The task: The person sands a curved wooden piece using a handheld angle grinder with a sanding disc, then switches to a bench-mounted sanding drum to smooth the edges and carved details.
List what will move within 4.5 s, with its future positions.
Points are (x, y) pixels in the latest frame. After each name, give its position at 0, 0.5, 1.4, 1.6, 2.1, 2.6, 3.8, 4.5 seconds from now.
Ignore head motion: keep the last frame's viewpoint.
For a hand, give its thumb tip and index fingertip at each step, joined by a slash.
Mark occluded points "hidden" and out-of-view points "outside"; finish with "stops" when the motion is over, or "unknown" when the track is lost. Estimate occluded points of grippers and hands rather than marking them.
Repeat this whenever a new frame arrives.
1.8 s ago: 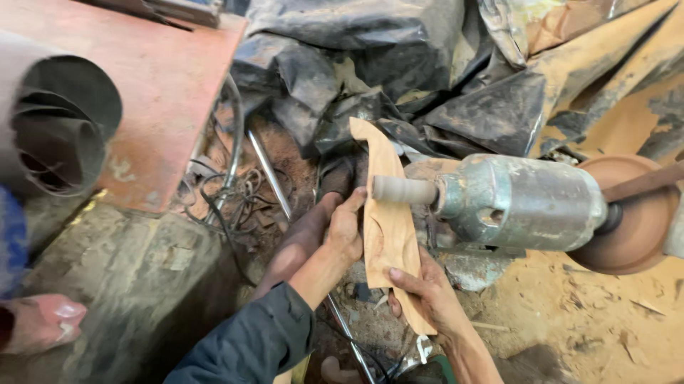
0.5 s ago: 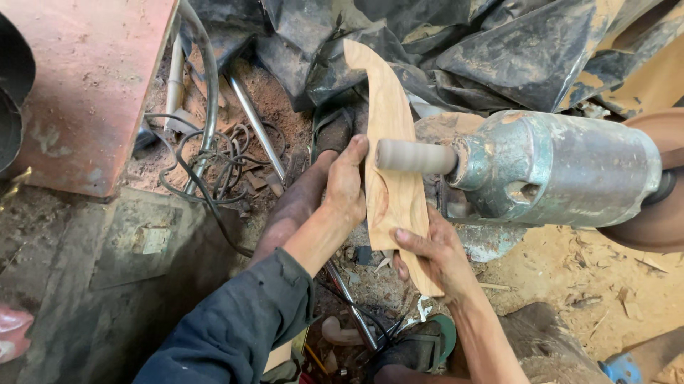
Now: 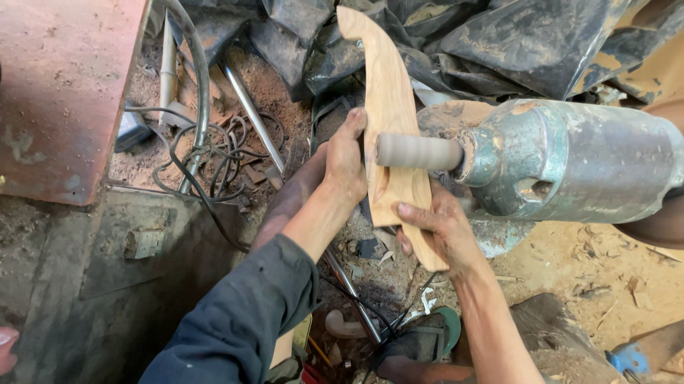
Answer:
curved carved wooden sheath: (394, 128) (396, 125) (402, 171) (402, 185) (404, 178) (398, 167) (398, 231) (396, 285)
left hand: (362, 113)/(376, 111) (363, 104)/(374, 106) (368, 142)/(380, 143) (371, 156)/(384, 152) (374, 133)/(388, 130) (368, 132)/(399, 133) (384, 167)/(399, 156) (390, 229)/(407, 217)
right hand: (400, 210)/(398, 182) (402, 201)/(398, 179) (403, 250)/(402, 217) (404, 260)/(402, 222) (404, 233)/(401, 210) (403, 248)/(402, 215) (383, 320)/(392, 277) outside/(386, 325)

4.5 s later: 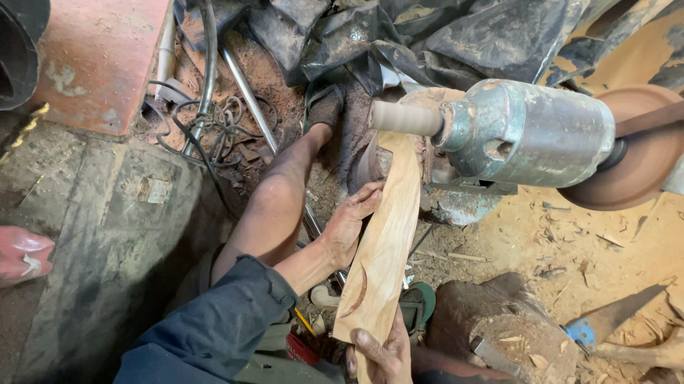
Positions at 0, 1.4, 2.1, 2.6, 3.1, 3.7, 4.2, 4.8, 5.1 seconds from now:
curved carved wooden sheath: (385, 245) (407, 142) (397, 171) (395, 183) (390, 213) (388, 253) (390, 233) (389, 255) (384, 264)
left hand: (380, 195)/(395, 186) (376, 109)/(404, 96) (365, 136)/(394, 129) (360, 146)/(386, 144) (377, 176)/(389, 166) (377, 204)/(388, 194) (386, 178)/(398, 163) (383, 197)/(396, 182) (377, 212)/(390, 197)
right hand: (357, 333)/(375, 285) (401, 206)/(396, 187) (391, 244)/(388, 225) (386, 262)/(383, 240) (372, 297)/(379, 259) (368, 335)/(378, 292) (371, 320)/(376, 277) (368, 338)/(381, 291) (364, 343)/(380, 293)

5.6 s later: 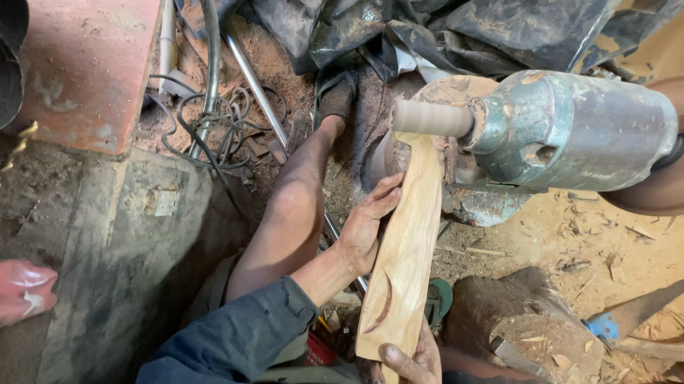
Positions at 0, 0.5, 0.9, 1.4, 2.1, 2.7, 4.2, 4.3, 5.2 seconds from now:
curved carved wooden sheath: (406, 250) (413, 174) (419, 142) (412, 169) (387, 241) (394, 238) (410, 103) (409, 98) (394, 89)
left hand: (398, 191)/(413, 174) (373, 122)/(407, 113) (384, 91)/(416, 72) (379, 126)/(411, 118) (355, 200)/(371, 187) (375, 241)/(378, 224) (377, 108)/(405, 107) (379, 98)/(406, 98) (370, 86)/(382, 83)
right hand: (387, 348)/(395, 296) (402, 261)/(397, 237) (413, 207)/(407, 185) (400, 254)/(394, 234) (391, 342)/(389, 293) (380, 349)/(375, 314) (428, 198)/(421, 175) (428, 185)/(424, 165) (412, 174)/(403, 166)

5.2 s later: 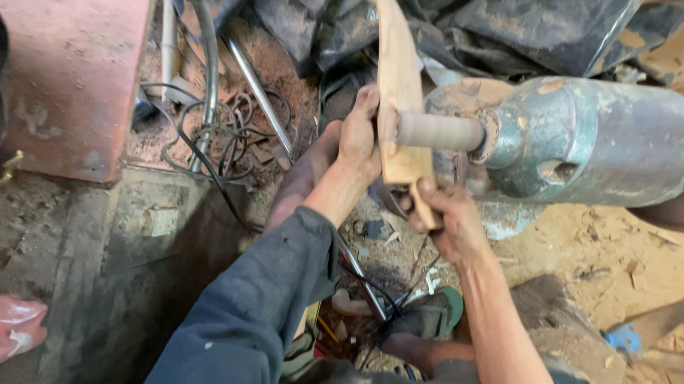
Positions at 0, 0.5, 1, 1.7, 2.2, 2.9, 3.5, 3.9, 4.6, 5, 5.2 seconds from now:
curved carved wooden sheath: (400, 91) (380, 95) (395, 90) (360, 95) (374, 91) (390, 87) (391, 86) (390, 100) (397, 83) (399, 80) (403, 79)
left hand: (373, 87)/(387, 84) (349, 97)/(405, 99) (365, 87)/(420, 87) (348, 102)/(358, 80) (347, 92)/(393, 88) (361, 86)/(415, 84) (363, 84)/(417, 81) (360, 99)/(414, 94) (368, 81)/(419, 79) (368, 74)/(421, 71) (371, 69)/(417, 64)
right hand: (420, 186)/(410, 176) (422, 185)/(416, 164) (439, 164)/(427, 150) (393, 200)/(388, 176) (415, 184)/(421, 158) (438, 168)/(438, 149) (438, 169)/(438, 148) (435, 191)/(439, 163) (446, 163)/(442, 149) (447, 159)/(444, 150) (448, 155)/(444, 156)

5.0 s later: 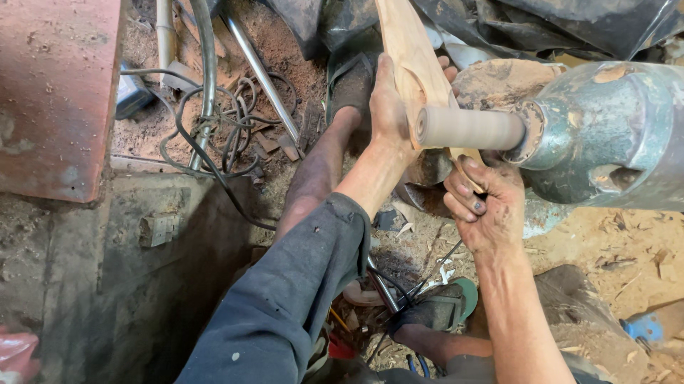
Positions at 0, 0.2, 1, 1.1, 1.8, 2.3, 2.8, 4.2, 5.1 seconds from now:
curved carved wooden sheath: (418, 66) (422, 65) (428, 71) (427, 68) (421, 72) (426, 67) (426, 68) (424, 71) (407, 43)
left hand: (381, 58)/(441, 55) (384, 53)/(436, 45) (392, 61)/(448, 60) (392, 57)/(448, 55) (390, 68)/(446, 68) (388, 58)/(445, 50) (388, 59)/(445, 52) (386, 66)/(444, 59) (391, 54)/(399, 51)
right hand: (473, 162)/(469, 150) (473, 156)/(468, 157) (472, 166)/(472, 165) (472, 165)/(472, 157) (471, 173)/(465, 155) (467, 162)/(471, 157) (466, 163)/(471, 163) (458, 183)/(455, 164) (444, 175)/(435, 149)

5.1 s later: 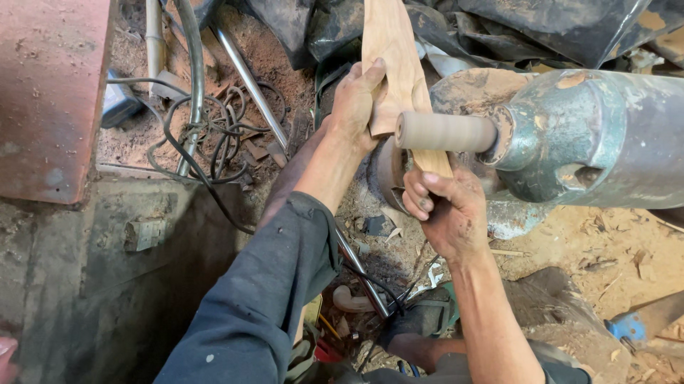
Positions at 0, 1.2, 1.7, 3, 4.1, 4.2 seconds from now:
curved carved wooden sheath: (393, 51) (372, 34) (380, 47) (385, 44) (390, 53) (387, 46)
left hand: (379, 61)/(387, 58) (357, 40)/(367, 38) (364, 50)/(376, 50) (371, 46)/(381, 44) (379, 55)/(385, 55) (376, 45)/(380, 46)
right hand: (429, 176)/(420, 152) (405, 168)/(403, 123) (405, 193)/(403, 136) (410, 187)/(401, 138) (423, 199)/(411, 146) (421, 189)/(410, 139)

